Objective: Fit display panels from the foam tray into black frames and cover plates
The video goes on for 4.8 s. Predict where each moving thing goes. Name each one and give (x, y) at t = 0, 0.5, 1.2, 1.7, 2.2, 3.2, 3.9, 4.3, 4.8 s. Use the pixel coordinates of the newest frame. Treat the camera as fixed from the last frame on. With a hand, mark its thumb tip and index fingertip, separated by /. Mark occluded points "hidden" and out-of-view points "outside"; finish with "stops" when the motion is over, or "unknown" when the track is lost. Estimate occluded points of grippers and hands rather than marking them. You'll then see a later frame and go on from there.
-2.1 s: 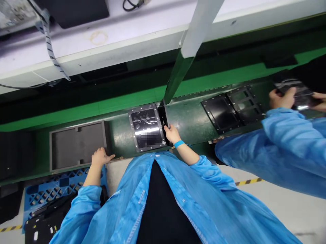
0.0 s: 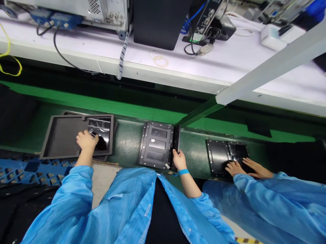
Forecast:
black cover plate: (177, 145) (177, 145) (177, 143) (195, 151) (159, 143) (187, 145) (198, 146) stops
black cover plate: hidden hidden hidden hidden hidden (158, 139) (158, 139) (159, 141) (189, 143)
black slotted frame: (157, 145) (157, 145) (157, 145) (157, 145) (157, 145) (191, 147) hidden hidden hidden
thin metal tweezers: hidden hidden hidden (216, 173) (176, 148) hidden (181, 147) (184, 146) hidden
left hand: (100, 135)/(92, 133) (110, 145)/(107, 137) (148, 147)/(144, 135) (168, 153)/(164, 142) (148, 146)/(144, 137) (164, 142)/(162, 137) (173, 130)/(166, 122) (174, 130)/(169, 122) (200, 131)/(188, 121)

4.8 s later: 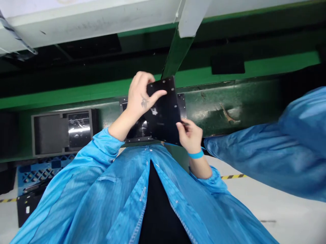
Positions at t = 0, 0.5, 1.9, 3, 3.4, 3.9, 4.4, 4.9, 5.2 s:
glossy display panel: hidden (141, 122) (135, 122) (80, 132) (80, 131) stops
black cover plate: (158, 112) (162, 120) (157, 120) (156, 121) (155, 118) (173, 116) (149, 122) (137, 120) (158, 120)
black slotted frame: (137, 122) (137, 122) (137, 122) (137, 122) (137, 122) (137, 122) (137, 122) (137, 122) (154, 123)
left hand: (163, 93)/(152, 85) (135, 126)/(125, 117) (131, 123)/(131, 117) (81, 133)/(65, 133) unknown
right hand: (177, 124)/(177, 121) (159, 124)/(162, 123) (155, 127)/(157, 127) (154, 126)/(155, 126) (156, 123)/(155, 123) (178, 129)/(176, 127) (160, 126)/(161, 127) (149, 123)/(152, 119) (172, 119)/(172, 118)

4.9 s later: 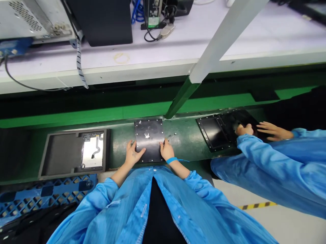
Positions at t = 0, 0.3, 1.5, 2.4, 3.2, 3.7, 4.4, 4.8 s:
black cover plate: (149, 140) (169, 140) (185, 136) stops
black cover plate: hidden (145, 140) (150, 136) (149, 136) (177, 135) (169, 137) (163, 136) (163, 136)
black slotted frame: (149, 142) (171, 142) hidden hidden hidden hidden hidden hidden
left hand: (145, 149)/(137, 141) (153, 153)/(151, 142) (163, 123)/(158, 118) (163, 120)/(158, 115) (139, 130)/(135, 130) (141, 134)/(140, 130) (142, 150)/(138, 148) (145, 145)/(138, 141)
right hand: (161, 143)/(163, 139) (183, 140)/(182, 139) (185, 135)/(180, 138) (180, 135)/(174, 138) (179, 139)/(180, 142) (168, 139)/(172, 144) (163, 140)/(164, 143) (163, 140)/(164, 144)

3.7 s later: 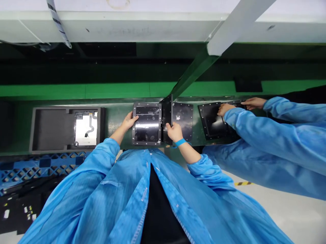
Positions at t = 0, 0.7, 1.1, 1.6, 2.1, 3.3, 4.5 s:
glossy display panel: (147, 124) (142, 127) (141, 127) (100, 116) (46, 136) (44, 130) (44, 130)
black cover plate: (167, 121) (160, 120) (160, 119) (157, 120) (156, 121) (154, 119) (138, 127)
black slotted frame: (147, 124) (147, 124) (147, 124) (147, 124) (147, 124) (147, 124) (138, 129)
left hand: (137, 116)/(136, 111) (137, 132)/(133, 130) (141, 128)/(134, 123) (99, 130)/(98, 130) (46, 136)/(42, 139) (125, 139)/(127, 138) (129, 131)/(126, 127)
right hand: (165, 123)/(168, 127) (160, 123)/(160, 127) (160, 123)/(160, 127) (157, 123)/(161, 127) (157, 124)/(160, 127) (156, 118)/(161, 126) (150, 128)/(153, 124)

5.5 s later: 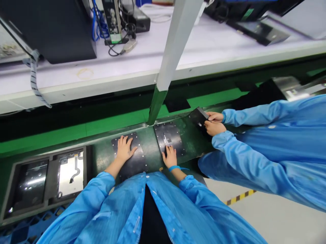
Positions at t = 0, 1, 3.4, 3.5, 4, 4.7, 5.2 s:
thin metal tweezers: hidden (154, 155) (150, 163) (149, 162) (159, 152) (161, 152) (154, 152)
left hand: (136, 147)/(132, 139) (134, 139)/(127, 134) (121, 155)/(118, 154) (119, 148)/(111, 145) (136, 135)/(133, 133) (141, 138)/(134, 133) (140, 138)/(134, 134)
right hand: (164, 153)/(165, 147) (154, 154)/(150, 154) (146, 155)/(143, 161) (146, 156)/(143, 161) (156, 149)/(154, 151) (166, 151)/(162, 153) (158, 150)/(155, 153)

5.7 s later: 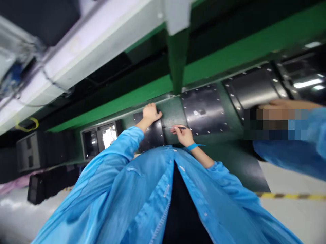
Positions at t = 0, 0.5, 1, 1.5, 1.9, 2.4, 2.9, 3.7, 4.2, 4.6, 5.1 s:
glossy display panel: hidden hidden (147, 133) (116, 140) (91, 148) (89, 142) stops
black cover plate: (149, 131) (155, 127) (163, 131) (168, 130) (168, 129) (167, 133) (151, 130) (181, 120) (192, 108) stops
black slotted frame: hidden (144, 134) (144, 134) (144, 134) (144, 134) (144, 134) (144, 134) (175, 124) (188, 111) hidden hidden
thin metal tweezers: (173, 127) hidden hidden hidden hidden (176, 156) (166, 130) (196, 118) (190, 107) (174, 128) (174, 128)
left hand: (159, 112)/(153, 108) (153, 104)/(142, 89) (141, 135)/(141, 135) (113, 143)/(113, 135) (94, 147)/(92, 143) (115, 138)/(116, 136) (143, 135)/(138, 129) (168, 127)/(167, 125) (157, 113)/(151, 110) (160, 112)/(155, 107) (159, 111)/(155, 108)
right hand: (173, 126)/(171, 127) (162, 139)/(166, 137) (168, 133)/(172, 136) (169, 133)/(173, 132) (167, 132)/(172, 133) (161, 151)/(174, 149) (158, 135)/(164, 131) (187, 122)/(193, 116) (189, 114)/(189, 108) (179, 127)/(177, 129) (178, 127)/(175, 129)

